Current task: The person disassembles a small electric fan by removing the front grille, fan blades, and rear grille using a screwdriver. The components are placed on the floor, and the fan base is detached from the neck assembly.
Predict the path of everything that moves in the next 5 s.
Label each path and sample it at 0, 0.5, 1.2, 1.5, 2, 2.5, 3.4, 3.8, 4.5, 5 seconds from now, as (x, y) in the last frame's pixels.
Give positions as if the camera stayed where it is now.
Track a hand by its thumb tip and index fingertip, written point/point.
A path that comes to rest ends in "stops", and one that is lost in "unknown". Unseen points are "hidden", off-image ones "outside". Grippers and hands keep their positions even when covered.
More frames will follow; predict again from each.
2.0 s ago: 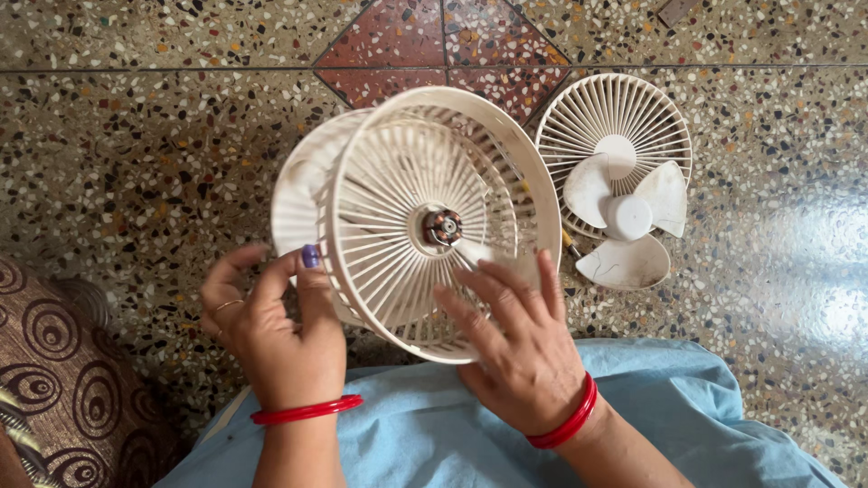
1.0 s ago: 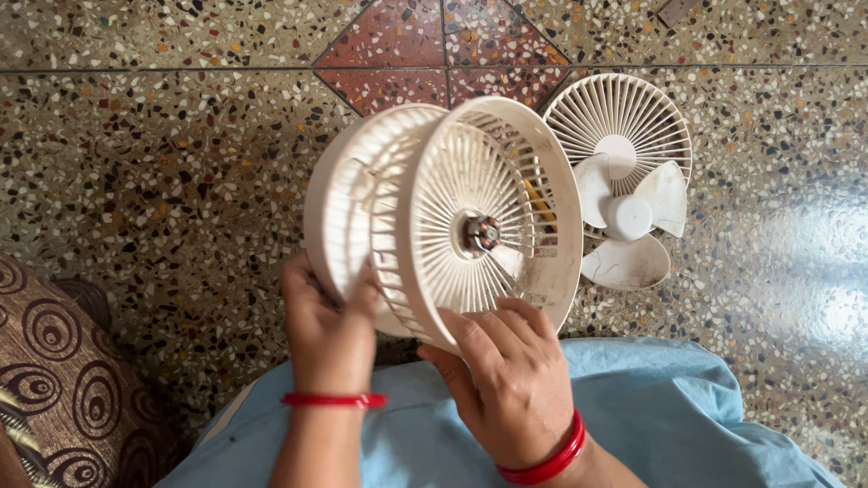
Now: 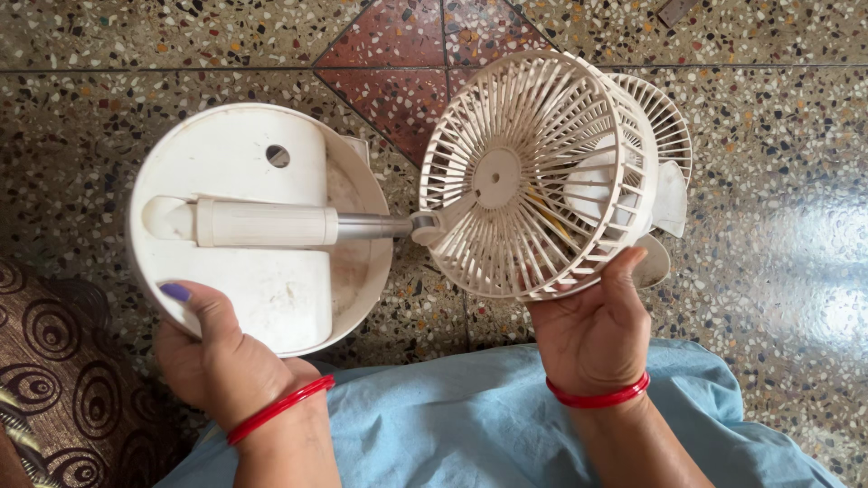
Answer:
white folding fan body with base, neck and rear grille: (414, 226) (407, 212) (437, 203) (408, 210) (379, 219) (379, 220) (375, 225) (375, 229) (351, 240) (340, 247)
left hand: (179, 281)/(204, 271) (196, 270)/(179, 278) (229, 275)/(225, 259) (207, 290)/(211, 293) (266, 262)/(181, 243) (329, 232)/(276, 249) (338, 227)/(333, 223) (345, 231)/(322, 214) (308, 228)/(302, 226) (290, 234)/(294, 239)
right hand: (636, 250)/(582, 206) (616, 261)/(555, 240) (636, 227)/(620, 218) (593, 231)/(571, 228) (555, 252)/(598, 218) (547, 249)/(579, 208) (540, 254)/(575, 211) (544, 256)/(575, 217) (552, 249)/(554, 217) (562, 247)/(560, 199)

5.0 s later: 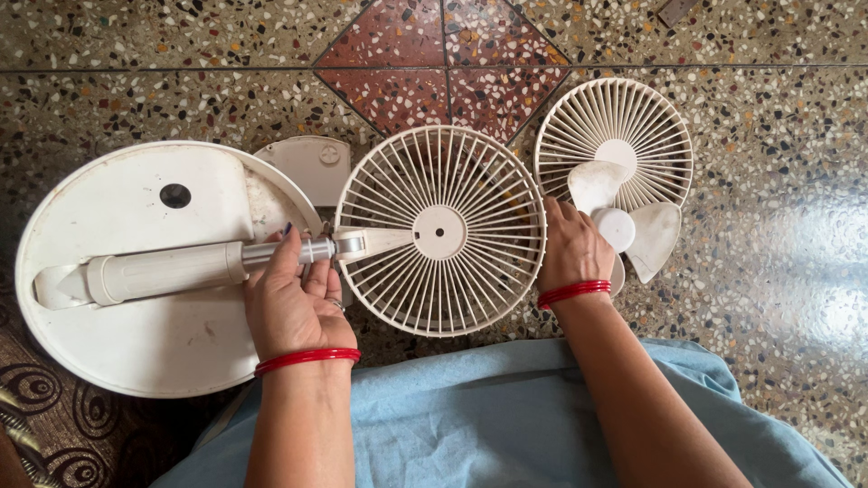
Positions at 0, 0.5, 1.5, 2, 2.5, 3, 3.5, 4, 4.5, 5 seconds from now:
white folding fan body with base, neck and rear grille: (336, 245) (342, 245) (364, 242) (365, 242) (364, 242) (364, 243) (372, 240) stops
yellow-handled screwdriver: hidden (603, 159) (578, 170) (509, 197) (492, 248) (497, 271) (513, 257) (572, 235) (539, 247) (542, 235)
left hand: (286, 233)/(290, 238) (299, 229)/(300, 236) (335, 223)/(314, 229) (336, 223)/(313, 229) (335, 222)/(312, 225) (334, 222)/(314, 230) (331, 221)/(320, 219) (342, 224)/(321, 218) (342, 221)/(316, 223) (346, 228)/(305, 225)
right hand: (559, 243)/(556, 196) (594, 158)/(593, 150) (523, 203)/(524, 191) (473, 227)/(485, 213) (461, 248)/(456, 236) (458, 263)/(466, 232) (463, 257)/(484, 240) (489, 239)/(512, 223) (483, 236)/(502, 220) (482, 237)/(492, 220)

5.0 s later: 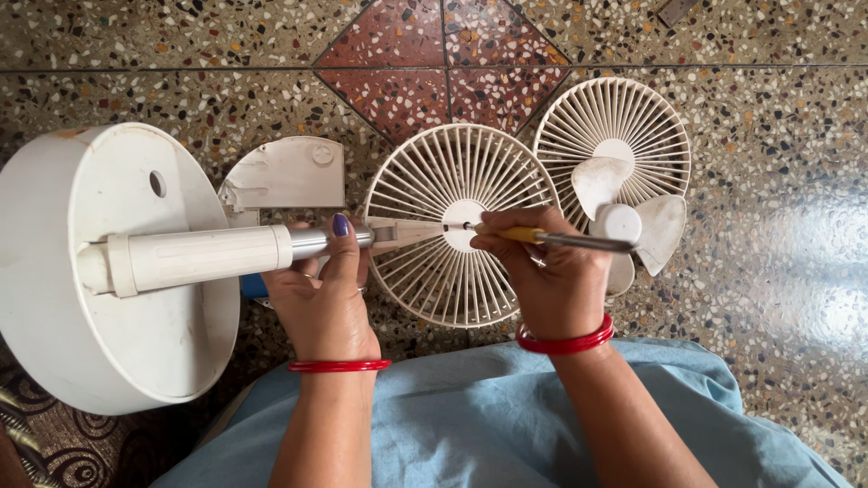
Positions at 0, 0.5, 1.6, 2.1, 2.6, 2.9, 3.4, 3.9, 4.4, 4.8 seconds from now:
white folding fan body with base, neck and rear grille: (373, 235) (376, 235) (381, 234) (379, 236) (375, 239) (372, 237) (371, 238) (367, 239) (349, 252) (348, 223)
yellow-handled screwdriver: (542, 236) (539, 242) (552, 236) (583, 223) (567, 247) (576, 252) (590, 232) (656, 209) (532, 185) (545, 244)
left hand: (347, 228)/(306, 225) (351, 226)/(308, 223) (357, 227)/(317, 222) (311, 222)/(316, 215) (304, 223)/(302, 219) (303, 221)/(292, 220) (304, 224)/(285, 223) (304, 224)/(279, 225) (266, 230)/(257, 242) (271, 229)/(243, 213)
right hand: (483, 238)/(492, 221) (490, 239)/(490, 229) (491, 232)/(493, 219) (505, 229)/(513, 219) (503, 235)/(511, 227) (503, 233)/(516, 230) (510, 228)/(522, 227) (607, 215)/(621, 181) (544, 226)/(545, 194) (518, 256)/(559, 178)

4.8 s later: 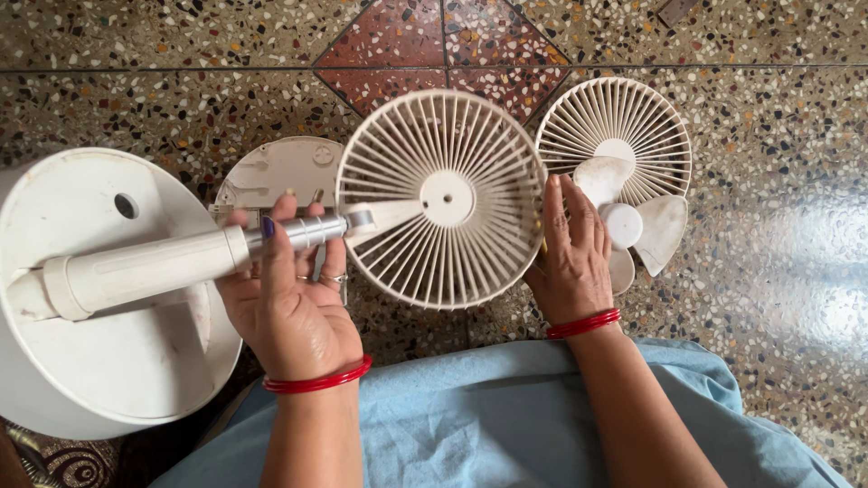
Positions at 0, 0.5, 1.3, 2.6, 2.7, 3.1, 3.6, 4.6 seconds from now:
white folding fan body with base, neck and rear grille: (347, 224) (348, 231) (363, 239) (386, 242) (380, 229) (374, 233) (369, 223) (347, 217)
white base cover with blue battery: (285, 176) (285, 176) (285, 176) (285, 176) (285, 176) (285, 176) (331, 244) (258, 286)
left hand: (271, 230)/(243, 214) (249, 210)/(258, 205) (295, 214)/(293, 205) (146, 232)/(138, 226) (69, 240)/(122, 227) (321, 248)/(305, 218) (404, 305)/(391, 250) (314, 206)/(317, 211)
right hand: (517, 256)/(558, 179) (530, 260)/(580, 196) (558, 211)/(528, 206) (597, 191)/(560, 198) (606, 190)/(565, 202) (586, 195)/(546, 200) (597, 186)/(551, 189) (526, 240)/(544, 186)

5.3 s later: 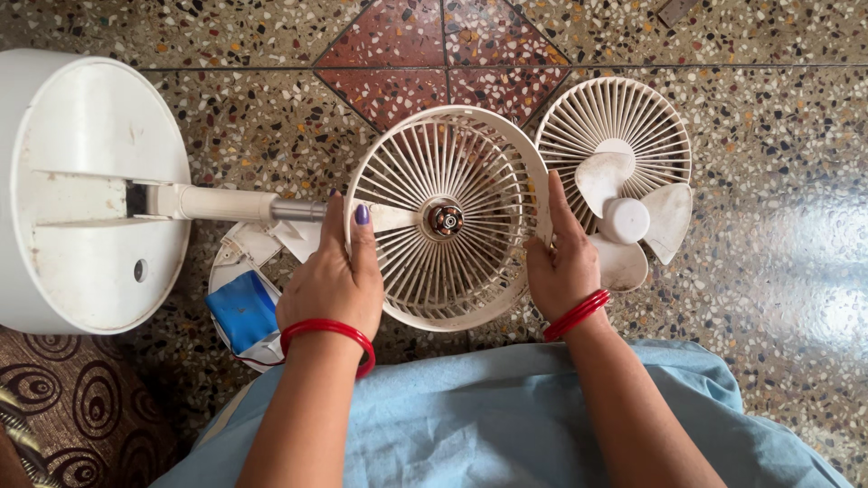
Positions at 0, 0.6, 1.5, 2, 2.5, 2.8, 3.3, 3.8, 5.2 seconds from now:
white folding fan body with base, neck and rear grille: (346, 213) (377, 213) (338, 252) (374, 245) (378, 242) (389, 241) (370, 226) (367, 225) (365, 235)
white three-blade fan propeller: (625, 220) (625, 220) (625, 220) (621, 219) (633, 211) (574, 191) (457, 232) (457, 232) (462, 223)
left hand: (364, 214)/(334, 195) (362, 212)/(322, 192) (312, 264)/(240, 226) (365, 256)/(322, 198) (370, 262)/(336, 199) (378, 254)/(347, 197) (374, 249)/(342, 193) (393, 235)/(340, 194) (353, 276)/(299, 208)
right hand: (537, 241)/(559, 170) (541, 237)/(558, 167) (513, 230)/(538, 175) (624, 210)/(647, 171) (612, 206)/(647, 187) (552, 210)/(576, 156) (454, 260)/(450, 204) (478, 250)/(469, 209) (552, 246)/(551, 210)

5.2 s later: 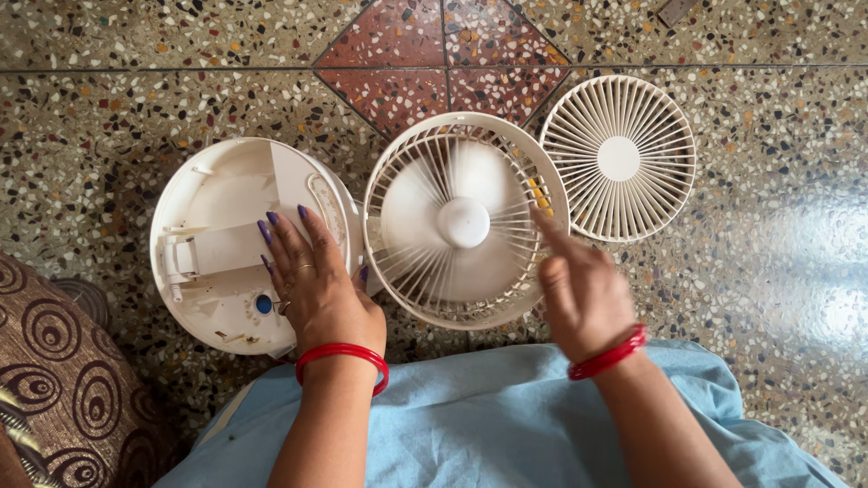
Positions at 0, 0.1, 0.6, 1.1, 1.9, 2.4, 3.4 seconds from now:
left hand: (354, 275)/(300, 206) (354, 275)/(299, 207) (353, 283)/(301, 206) (354, 284)/(304, 203) (363, 290)/(320, 205) (400, 300)/(317, 213) (398, 305)/(316, 212)
right hand: (553, 245)/(552, 210) (589, 239)/(568, 212) (589, 223)/(560, 216) (553, 226)/(551, 202) (521, 253)/(522, 204) (490, 258)/(498, 210) (474, 257)/(499, 188)

